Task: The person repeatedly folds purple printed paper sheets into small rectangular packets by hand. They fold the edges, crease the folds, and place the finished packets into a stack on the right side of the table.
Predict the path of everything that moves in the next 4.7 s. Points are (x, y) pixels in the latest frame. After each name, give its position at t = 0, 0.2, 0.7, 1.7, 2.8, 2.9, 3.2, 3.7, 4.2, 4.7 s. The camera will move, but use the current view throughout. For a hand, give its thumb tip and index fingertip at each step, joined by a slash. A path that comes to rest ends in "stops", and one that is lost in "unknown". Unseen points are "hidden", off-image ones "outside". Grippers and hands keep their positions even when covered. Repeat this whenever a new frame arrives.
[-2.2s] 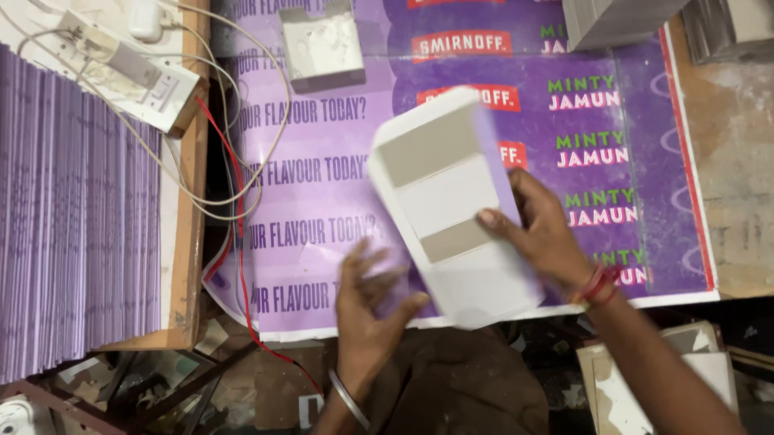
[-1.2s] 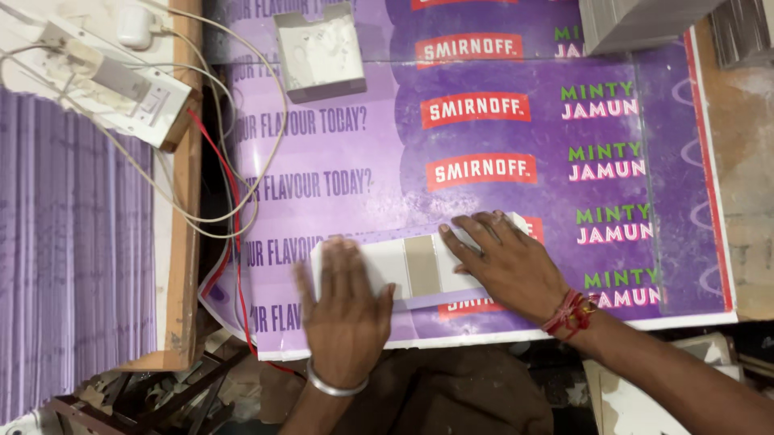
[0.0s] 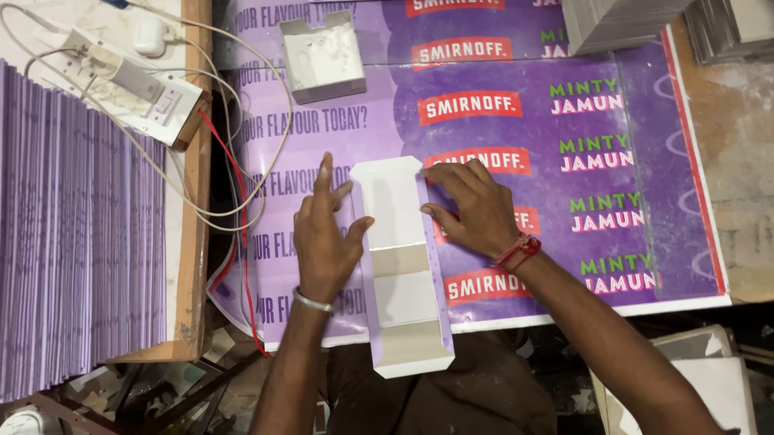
purple-edged paper sheet with grey and white panels: (400, 266) (396, 267) (393, 268) (410, 302) (397, 296) (403, 294) (399, 298) (386, 306) (452, 214) (373, 310)
left hand: (379, 221)/(324, 153) (372, 220)/(324, 144) (365, 197)/(331, 138) (375, 238)/(366, 209) (416, 247)/(399, 208) (382, 252)/(359, 211) (384, 268)/(355, 220) (379, 259)/(353, 209) (327, 263)/(309, 196) (360, 255)/(313, 182)
right hand: (425, 211)/(428, 173) (422, 216)/(426, 165) (415, 206)/(408, 170) (414, 230)/(408, 204) (418, 215)/(415, 198) (412, 222)/(421, 188) (405, 240)/(422, 181) (415, 243)/(437, 216) (536, 257)/(549, 245) (452, 431)/(444, 415)

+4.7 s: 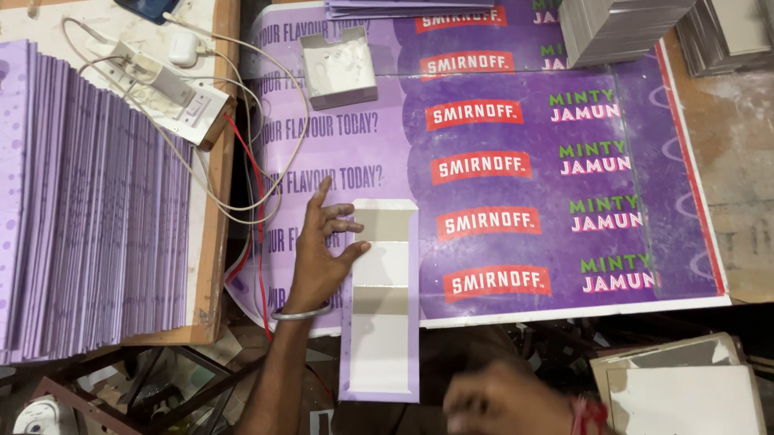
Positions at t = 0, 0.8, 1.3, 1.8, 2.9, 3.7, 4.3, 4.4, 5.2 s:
purple-edged paper sheet with grey and white panels: (382, 300) (377, 298) (375, 298) (391, 294) (385, 288) (403, 293) (403, 282) stops
left hand: (371, 247)/(329, 177) (365, 242)/(318, 173) (380, 222)/(358, 168) (362, 222)/(335, 184) (363, 282)/(343, 275) (391, 237)/(381, 219) (384, 225)/(377, 214) (392, 225)/(378, 209) (382, 231)/(357, 198)
right hand: (458, 419)/(450, 405) (410, 240)/(421, 210) (406, 240)/(418, 212) (419, 231)/(410, 215) (400, 268)/(410, 219) (421, 234)/(424, 203) (421, 221)/(417, 213) (421, 219)/(416, 215) (418, 229)/(428, 196)

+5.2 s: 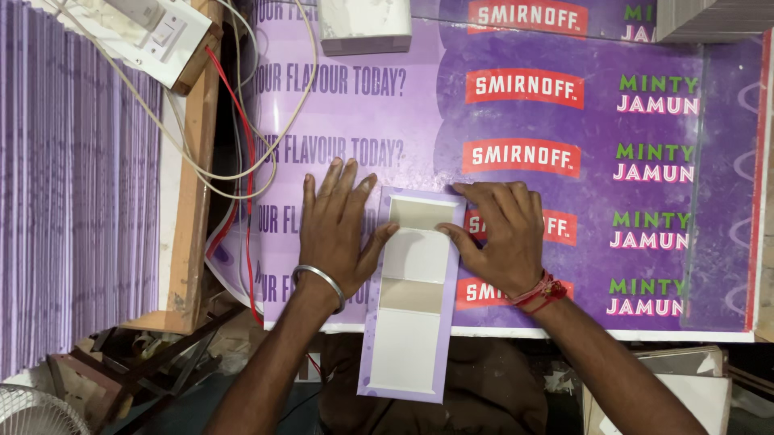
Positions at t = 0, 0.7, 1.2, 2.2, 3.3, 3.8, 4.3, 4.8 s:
purple-edged paper sheet with grey and white panels: (411, 294) (406, 296) (409, 295) (415, 295) (413, 295) (437, 198) stops
left hand: (395, 225)/(368, 178) (406, 235)/(381, 192) (406, 233)/(377, 187) (408, 236)/(375, 187) (397, 220)/(372, 177) (396, 159)/(380, 128) (423, 146)/(395, 109) (427, 149)/(395, 109)
right hand: (439, 227)/(458, 190) (439, 223)/(449, 207) (437, 227)/(460, 189) (436, 228)/(468, 205) (438, 235)/(464, 204) (579, 52)/(572, 66) outside outside

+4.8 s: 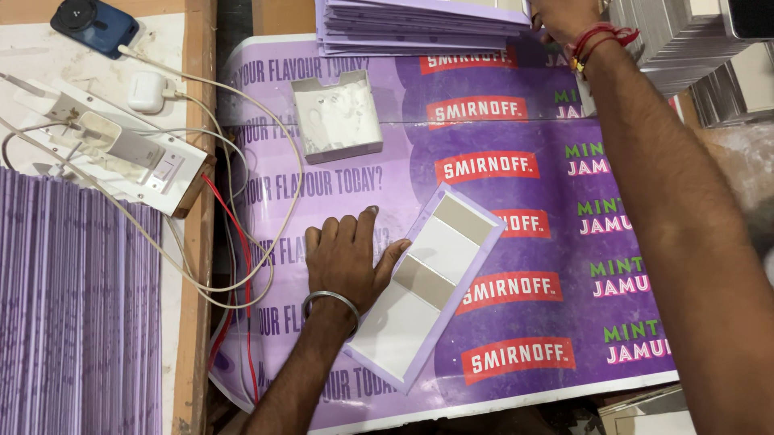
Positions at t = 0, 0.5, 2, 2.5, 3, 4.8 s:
left hand: (407, 243)/(372, 211) (409, 243)/(372, 209) (406, 240)/(368, 206) (406, 240)/(367, 207) (392, 233)/(368, 209) (388, 232)/(361, 210)
right hand: (537, 0)/(536, 21) (523, 16)/(530, 18) unknown

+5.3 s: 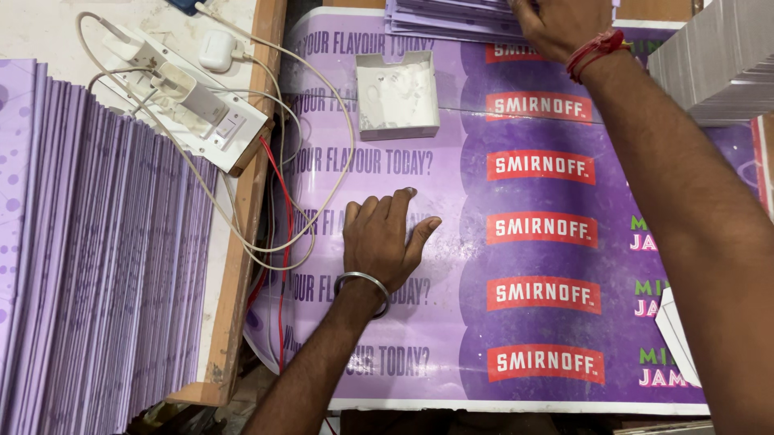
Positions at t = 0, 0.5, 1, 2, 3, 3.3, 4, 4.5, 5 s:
purple-edged paper sheet with all-white panels: (677, 334) (677, 334) outside (574, 388) (482, 326) (490, 312) (489, 325) (492, 327) (507, 329)
left hand: (439, 221)/(413, 196) (440, 220)/(413, 200) (438, 219)/(419, 200) (473, 309)/(450, 262) (427, 298)/(429, 272) (421, 289)/(423, 259) (495, 335)/(441, 273) (491, 325)/(429, 270) (464, 369)/(409, 324)

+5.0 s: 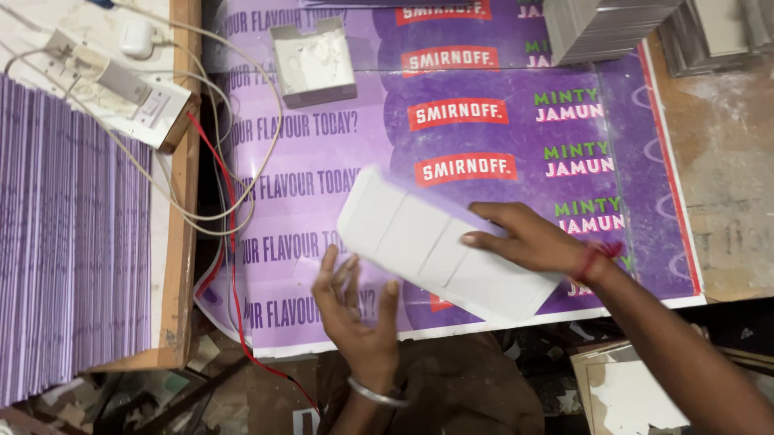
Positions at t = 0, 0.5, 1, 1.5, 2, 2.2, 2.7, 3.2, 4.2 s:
purple-edged paper sheet with all-white panels: (445, 248) (443, 245) (414, 244) (415, 260) (416, 260) (428, 276) (413, 310) (413, 300) (417, 309)
left hand: (395, 273)/(344, 244) (389, 270)/(393, 242) (369, 221)/(375, 213) (450, 267)/(399, 219) (422, 271)/(366, 227) (414, 293)/(374, 253) (389, 248)/(345, 197) (368, 227)/(344, 190) (362, 232)/(343, 191)
right hand: (461, 244)/(459, 218) (534, 199)/(545, 138) (448, 242)/(438, 202) (463, 248)/(439, 216) (433, 266)/(446, 215) (449, 262)/(469, 235) (432, 237)/(437, 219) (428, 226)/(426, 207) (423, 225)/(430, 209)

